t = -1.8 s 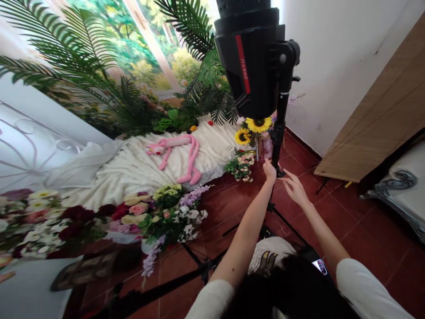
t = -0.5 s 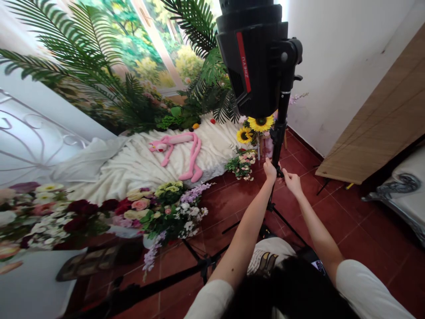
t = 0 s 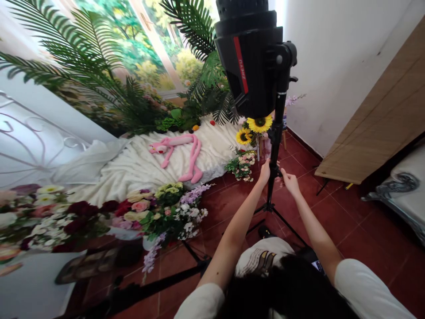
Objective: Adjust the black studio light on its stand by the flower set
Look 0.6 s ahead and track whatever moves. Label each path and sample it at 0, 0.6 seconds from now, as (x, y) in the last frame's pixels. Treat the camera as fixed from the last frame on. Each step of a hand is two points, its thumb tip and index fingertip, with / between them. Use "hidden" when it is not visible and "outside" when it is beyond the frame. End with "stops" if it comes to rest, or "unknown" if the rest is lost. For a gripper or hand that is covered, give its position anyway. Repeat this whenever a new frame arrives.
black studio light with red stripe on stand: (251, 64) (265, 57)
left hand: (269, 157)/(276, 164) (205, 238)/(212, 239)
right hand: (282, 168)/(277, 179) (247, 201)/(247, 208)

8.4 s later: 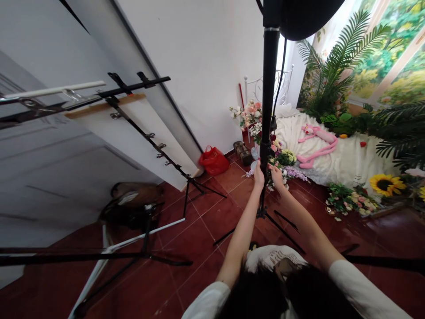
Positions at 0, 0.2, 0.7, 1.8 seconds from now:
black studio light with round reflector on stand: (300, 14) (293, 21) (292, 30) hidden
left hand: (257, 159)/(267, 164) (259, 163)/(264, 161) (287, 196)/(282, 186) outside
right hand: (270, 164)/(270, 170) (271, 165)/(271, 173) (310, 207)/(308, 214) outside

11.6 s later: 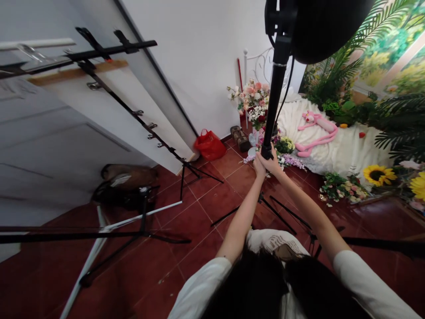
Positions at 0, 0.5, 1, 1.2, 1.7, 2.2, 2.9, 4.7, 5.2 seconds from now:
black studio light with round reflector on stand: (312, 25) (310, 25) (308, 29) (307, 28) (309, 27) (308, 28) (305, 33) hidden hidden
right hand: (255, 153)/(264, 140) (268, 164)/(270, 155) (273, 158)/(267, 156) (274, 155)/(268, 156) (270, 153)/(271, 154) (269, 156)/(269, 157) (273, 156)/(270, 161) (423, 274)/(412, 267) (424, 261)/(421, 265)

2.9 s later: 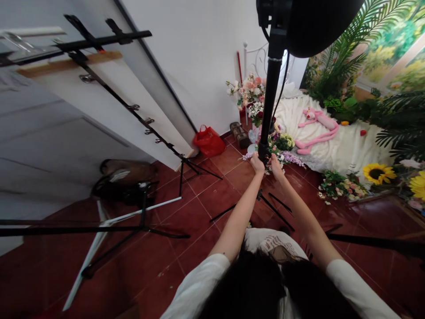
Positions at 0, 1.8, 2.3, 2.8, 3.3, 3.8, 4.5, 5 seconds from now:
left hand: (253, 151)/(262, 157) outside outside/(424, 251) outside (422, 218)/outside outside outside outside
right hand: (271, 153)/(268, 158) (418, 274)/(407, 267) (420, 261)/(417, 265) outside outside outside outside (419, 267)/outside

